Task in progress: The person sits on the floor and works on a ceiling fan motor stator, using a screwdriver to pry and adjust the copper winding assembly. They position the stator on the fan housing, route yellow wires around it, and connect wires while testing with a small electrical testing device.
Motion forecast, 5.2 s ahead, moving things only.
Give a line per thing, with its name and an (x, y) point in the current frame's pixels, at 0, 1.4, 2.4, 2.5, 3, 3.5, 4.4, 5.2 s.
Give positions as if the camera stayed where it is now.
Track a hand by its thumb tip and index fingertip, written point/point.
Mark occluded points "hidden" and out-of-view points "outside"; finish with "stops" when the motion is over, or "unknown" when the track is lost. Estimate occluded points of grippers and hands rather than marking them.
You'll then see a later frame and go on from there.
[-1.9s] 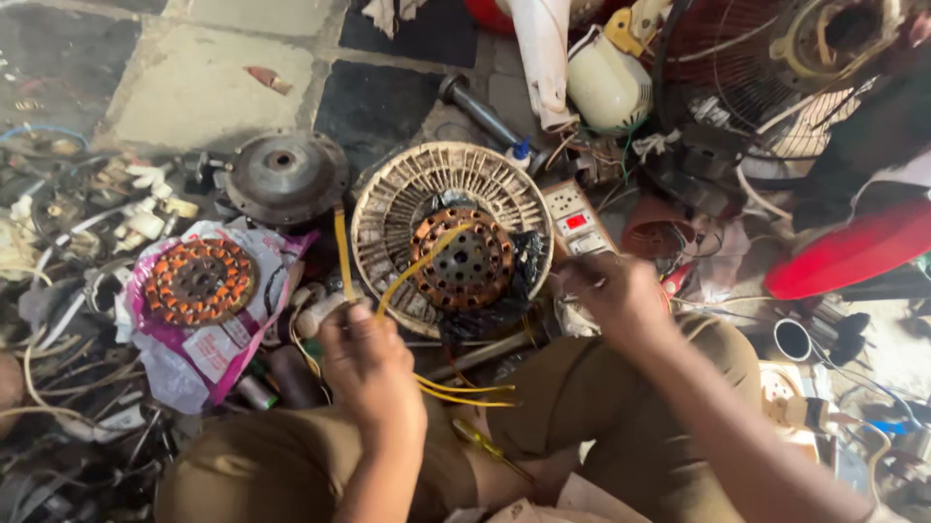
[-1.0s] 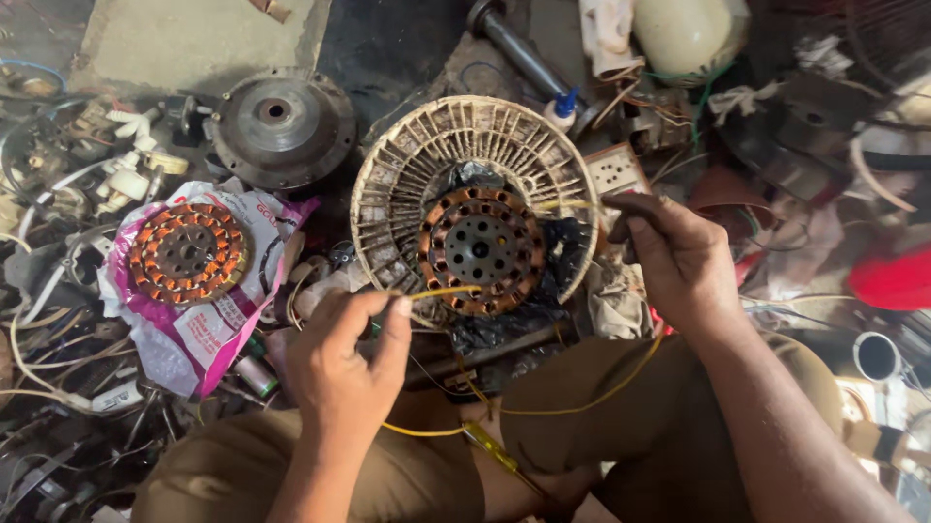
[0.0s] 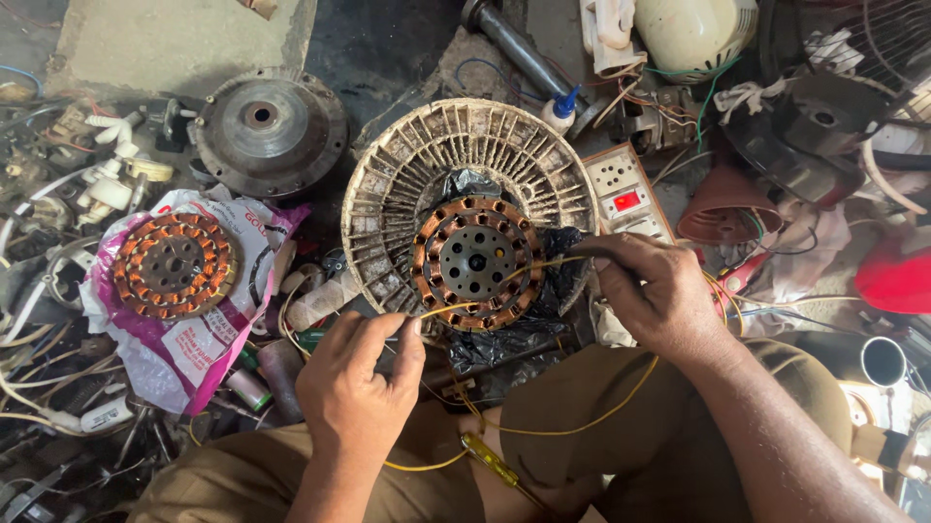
yellow test lead wire: (423, 315) (426, 292) (454, 328) (460, 334) (448, 314) (447, 315) (430, 300) (351, 236)
yellow test lead wire: (628, 395) (612, 379) (578, 321) (585, 328) (575, 320) (567, 310) (584, 307) (361, 236)
left hand: (412, 322)/(398, 320) (416, 298)/(402, 301) (449, 339)/(436, 334) (456, 346)/(444, 340) (446, 328)/(432, 322) (446, 328)/(431, 323) (418, 315)/(409, 319) (367, 257)/(368, 261)
right hand: (608, 267)/(584, 245) (595, 253)/(580, 231) (597, 341)/(596, 318) (603, 356)/(604, 331) (590, 343)/(589, 319) (580, 338)/(580, 311) (598, 328)/(600, 329) (534, 485)/(532, 452)

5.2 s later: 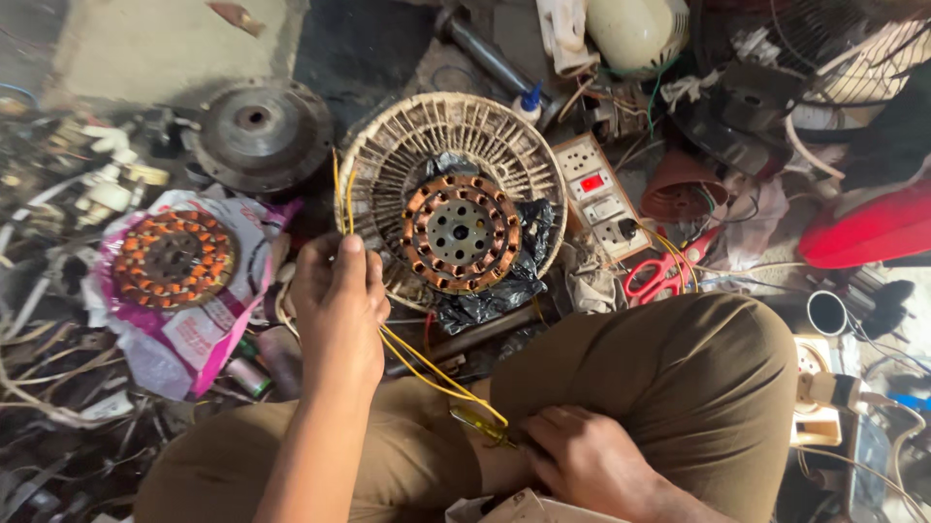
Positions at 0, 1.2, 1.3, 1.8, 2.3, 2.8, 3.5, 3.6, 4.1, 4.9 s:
yellow test lead wire: (342, 225) (399, 268) (400, 267) (404, 264) (400, 262) (404, 259) (412, 256) stops
yellow test lead wire: (352, 225) (406, 267) (409, 267) (411, 263) (407, 261) (411, 258) (420, 255) stops
yellow-handled screwdriver: (492, 431) (694, 246) (605, 257) (577, 255) (574, 259) (576, 255) (564, 273) (564, 270) (561, 274) (567, 206)
left hand: (358, 244)/(359, 249) (403, 280)/(407, 287) (405, 277)/(407, 284) (409, 274)/(410, 279) (408, 272)/(410, 273) (410, 268)/(413, 271) (419, 265)/(418, 267) (420, 266)/(418, 268) (421, 270)/(420, 270) (423, 272)/(424, 275)
right hand: (527, 460)/(523, 429) (655, 295)/(646, 270) (587, 289)/(580, 269) (539, 279)/(543, 269) (538, 280)/(538, 270) (542, 271)/(542, 262) (526, 288)/(527, 276) (526, 288)/(527, 277) (523, 290)/(527, 278) (521, 207)/(534, 209)

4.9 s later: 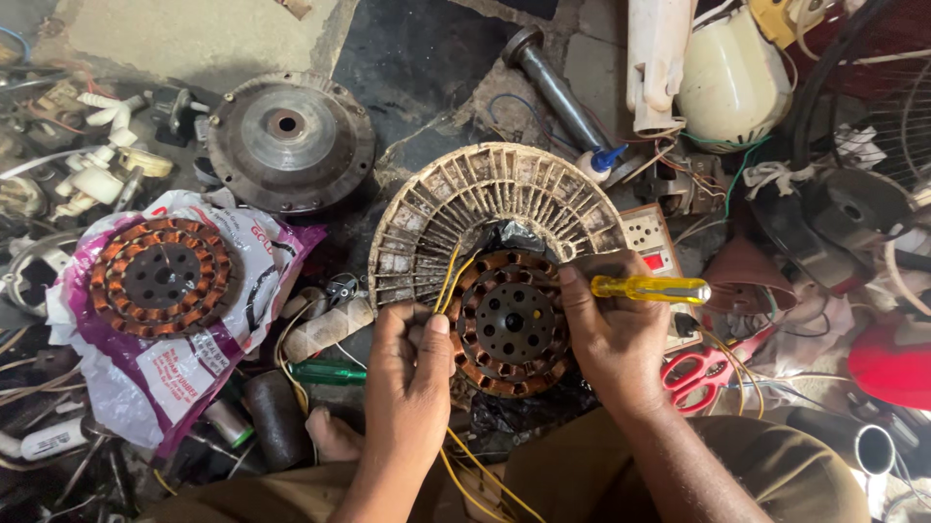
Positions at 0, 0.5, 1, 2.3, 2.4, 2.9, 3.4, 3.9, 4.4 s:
yellow test lead wire: (438, 307) (435, 304) (434, 303) (438, 328) (418, 330) (443, 374) stops
yellow test lead wire: (445, 307) (444, 304) (442, 303) (518, 348) (567, 323) (597, 438) stops
yellow-handled screwdriver: (623, 288) (618, 288) (615, 286) (577, 239) stops
left hand: (444, 322)/(443, 323) (441, 320)/(440, 320) (440, 318)/(441, 317) (436, 357)/(436, 343) (428, 356)/(427, 347) (433, 389)/(430, 381) (432, 388)/(425, 391) stops
right hand: (566, 272)/(580, 277) (563, 273)/(576, 276) (562, 275)/(573, 275) (514, 378)/(503, 368) (574, 348)/(566, 347) (633, 290)/(625, 270) stops

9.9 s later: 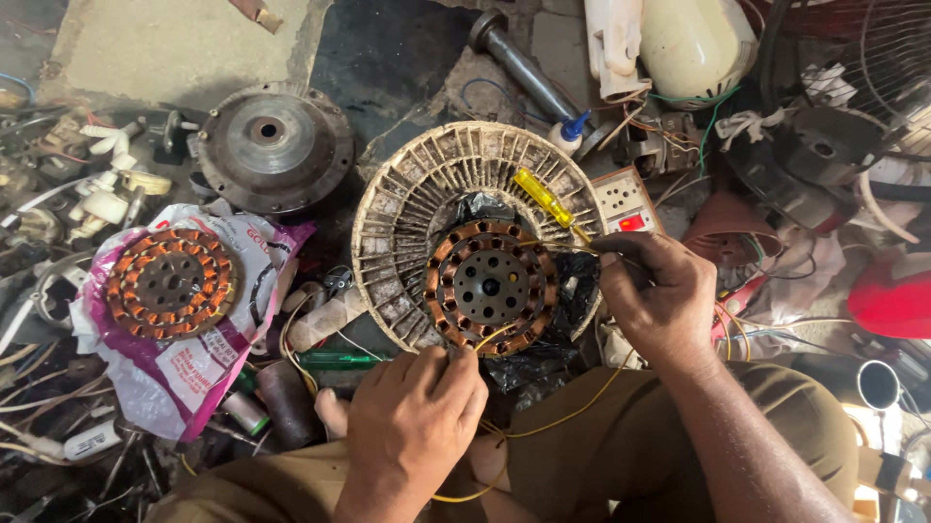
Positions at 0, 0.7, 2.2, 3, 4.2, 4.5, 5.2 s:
yellow test lead wire: (477, 347) (475, 349) (450, 352) (452, 352) (451, 354) (452, 354) (448, 347)
left hand: (470, 369)/(465, 350) (467, 373)/(458, 355) (442, 369)/(434, 363) (440, 367)/(434, 363) (443, 370)/(436, 362) (441, 369)/(434, 363) (439, 362)/(431, 359)
right hand: (611, 257)/(603, 244) (611, 258)/(604, 244) (626, 275)/(611, 268) (621, 288)/(603, 274) (621, 286)/(603, 273) (623, 289)/(602, 275) (615, 285)/(599, 273)

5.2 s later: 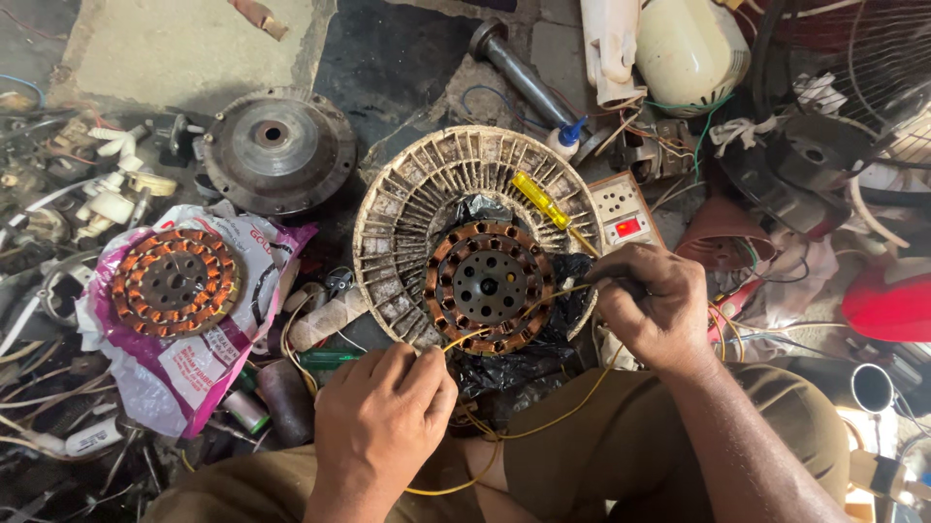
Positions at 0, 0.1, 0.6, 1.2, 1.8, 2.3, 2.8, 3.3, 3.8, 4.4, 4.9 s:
left hand: (438, 362)/(429, 359) (436, 360)/(428, 357) (432, 348)/(427, 342) (441, 345)/(432, 336) (448, 351)/(442, 346) stops

